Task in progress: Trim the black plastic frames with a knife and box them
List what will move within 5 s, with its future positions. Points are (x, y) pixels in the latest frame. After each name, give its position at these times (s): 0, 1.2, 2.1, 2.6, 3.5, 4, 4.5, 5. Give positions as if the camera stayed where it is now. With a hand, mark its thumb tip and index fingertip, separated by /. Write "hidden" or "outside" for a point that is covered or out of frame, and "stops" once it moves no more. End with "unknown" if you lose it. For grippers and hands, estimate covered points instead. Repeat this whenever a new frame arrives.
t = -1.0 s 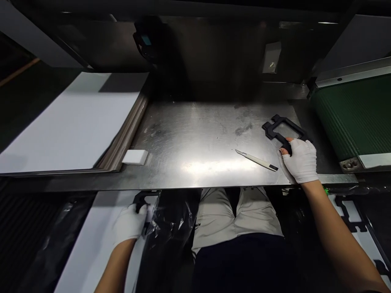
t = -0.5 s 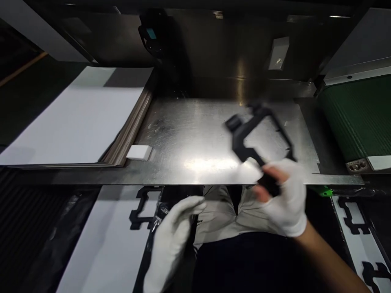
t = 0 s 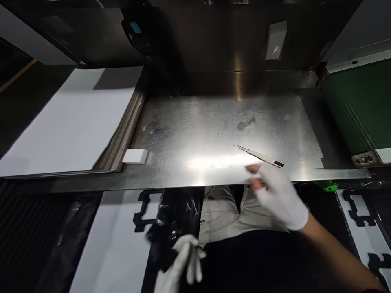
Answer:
black plastic frame: (171, 240) (231, 218) (232, 220) (231, 220) (229, 220) (227, 219) (217, 216) (222, 217)
silver utility knife: (261, 156) (240, 236) (238, 234) (238, 234) (239, 233) (244, 228) (247, 221) (250, 225)
left hand: (197, 237)/(202, 241) (240, 242)/(240, 238) (242, 237)/(239, 242) (241, 236)/(238, 243) (241, 236)/(236, 246) (237, 238)/(238, 238) (215, 212)/(223, 224) (235, 228)/(231, 227)
right hand: (252, 179)/(244, 169) (237, 236)/(245, 246) (234, 233)/(242, 248) (234, 233)/(240, 248) (233, 231)/(241, 246) (240, 221)/(248, 241) (245, 219)/(251, 234) (244, 226)/(250, 237)

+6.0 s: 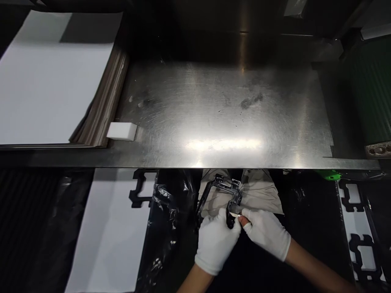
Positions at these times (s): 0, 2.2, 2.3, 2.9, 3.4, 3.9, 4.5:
black plastic frame: (219, 200) (202, 222) (204, 195) (232, 139) (241, 138) (234, 141) (222, 158)
silver utility knife: (239, 216) (270, 196) (280, 185) (245, 167) (248, 158) (261, 146) (275, 137)
left hand: (232, 217)/(227, 220) (198, 276)/(210, 240) (207, 246)/(211, 219) (231, 168)/(232, 164) (240, 174)/(239, 167) (231, 167)/(224, 168) (194, 194)/(192, 184)
right hand: (241, 217)/(242, 223) (265, 196)/(266, 204) (273, 186)/(269, 186) (246, 169)/(242, 158) (250, 156)/(247, 154) (261, 147)/(260, 145) (255, 146)/(230, 144)

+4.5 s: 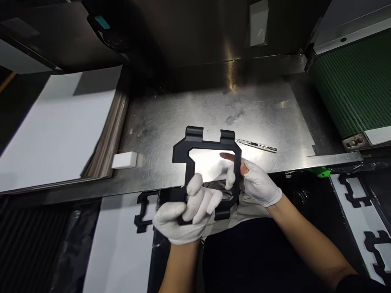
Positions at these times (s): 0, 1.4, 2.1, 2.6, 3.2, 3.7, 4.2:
black plastic frame: (208, 173) (208, 180) (208, 180) (208, 180) (212, 179) (222, 181) (238, 184)
left hand: (182, 208)/(183, 200) (183, 215)/(184, 204) (183, 217)/(185, 204) (183, 216)/(185, 204) (199, 208)/(201, 199) (235, 217)/(229, 207) (241, 213)/(248, 200)
right hand: (236, 158)/(217, 159) (237, 171)/(222, 169) (237, 171)/(223, 168) (237, 171)/(224, 173) (238, 166)/(229, 171) (249, 180)/(243, 176) (242, 207)/(232, 185)

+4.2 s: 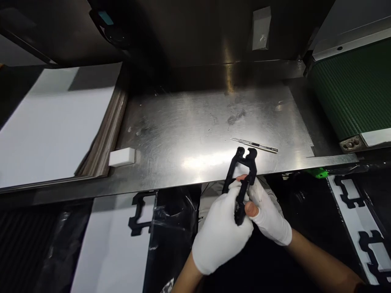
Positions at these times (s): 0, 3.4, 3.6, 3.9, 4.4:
white paper sheet: (57, 124) (57, 124) (57, 124) (51, 128) (47, 126)
left hand: (244, 212)/(250, 199) (53, 212)/(68, 204) (71, 189)/(71, 179) (78, 179)/(75, 176) (40, 164)/(52, 170)
right hand: (247, 205)/(235, 184) (208, 173)/(217, 175) (208, 172)/(218, 174) (208, 170)/(216, 172) (208, 169)/(216, 173)

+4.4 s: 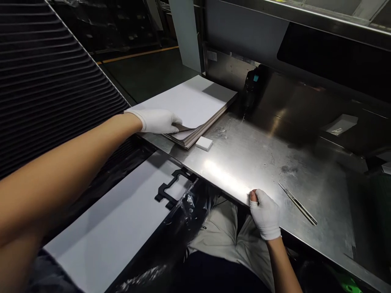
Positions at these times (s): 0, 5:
white paper sheet: (183, 104) outside
right hand: (253, 192)/(252, 199) outside

